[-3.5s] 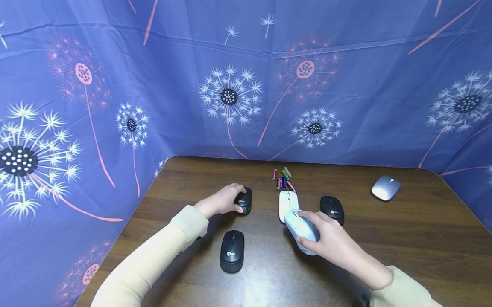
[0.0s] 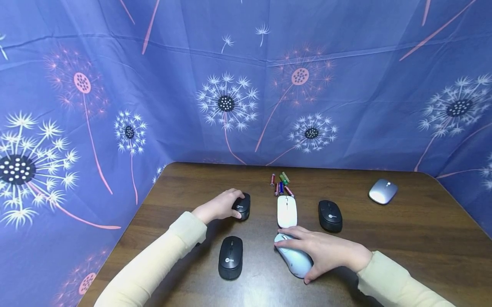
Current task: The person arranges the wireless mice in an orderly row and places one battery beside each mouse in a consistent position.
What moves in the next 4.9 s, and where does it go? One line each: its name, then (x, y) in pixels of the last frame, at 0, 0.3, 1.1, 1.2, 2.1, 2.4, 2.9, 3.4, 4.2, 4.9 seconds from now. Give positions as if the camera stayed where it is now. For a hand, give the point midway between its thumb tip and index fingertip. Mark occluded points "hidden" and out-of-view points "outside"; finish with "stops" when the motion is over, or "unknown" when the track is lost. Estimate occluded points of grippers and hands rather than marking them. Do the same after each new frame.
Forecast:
right hand: (294, 267) (291, 268) (288, 259) (288, 259) (284, 267) (282, 267) (282, 266) (301, 236) (358, 188) (381, 179)

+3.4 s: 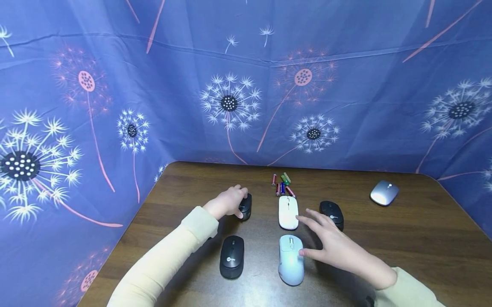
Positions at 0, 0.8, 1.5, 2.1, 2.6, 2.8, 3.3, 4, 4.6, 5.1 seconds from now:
right hand: (303, 236) (360, 188) (383, 180) (386, 187) stops

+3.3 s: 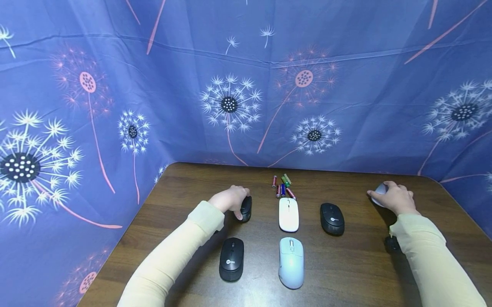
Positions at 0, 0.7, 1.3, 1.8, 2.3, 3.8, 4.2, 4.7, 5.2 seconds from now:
silver mouse: (382, 195) (383, 194) (384, 195) (384, 192) (384, 187) (383, 185) (377, 193) (367, 213) (359, 232)
right hand: (386, 188) (386, 190) (386, 191) (385, 188) (386, 182) (383, 180) (379, 191) (368, 211) (359, 231)

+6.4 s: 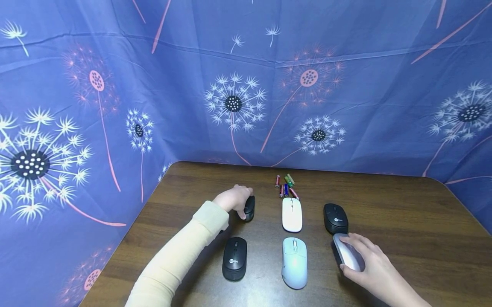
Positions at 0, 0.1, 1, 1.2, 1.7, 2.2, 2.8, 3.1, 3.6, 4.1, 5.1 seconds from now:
silver mouse: (348, 255) (347, 256) (343, 261) (343, 261) (343, 261) (343, 262) (344, 264) stops
right hand: (347, 256) (346, 257) (340, 262) (339, 263) (338, 264) (337, 264) (337, 264) (342, 259) (340, 226) (334, 201) (313, 185)

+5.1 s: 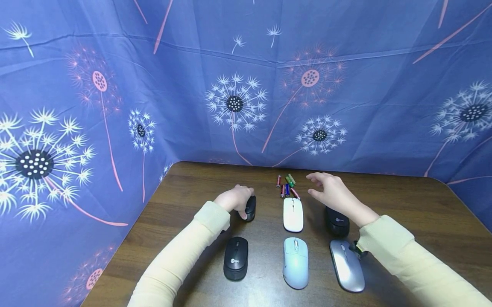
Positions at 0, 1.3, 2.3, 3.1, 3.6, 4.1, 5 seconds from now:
red battery: (296, 194) (295, 193) (298, 192) (301, 193) (301, 192) (299, 189) (284, 189)
right hand: (314, 185) (303, 190) (302, 191) (304, 196) (305, 195) (303, 190) (287, 188)

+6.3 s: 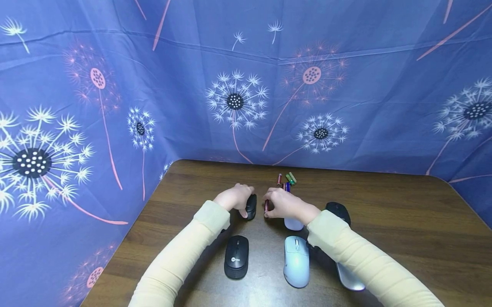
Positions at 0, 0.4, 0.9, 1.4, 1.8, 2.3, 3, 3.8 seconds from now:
right hand: (270, 210) (270, 212) (270, 213) (270, 213) (270, 213) (273, 203) (283, 192) (288, 190)

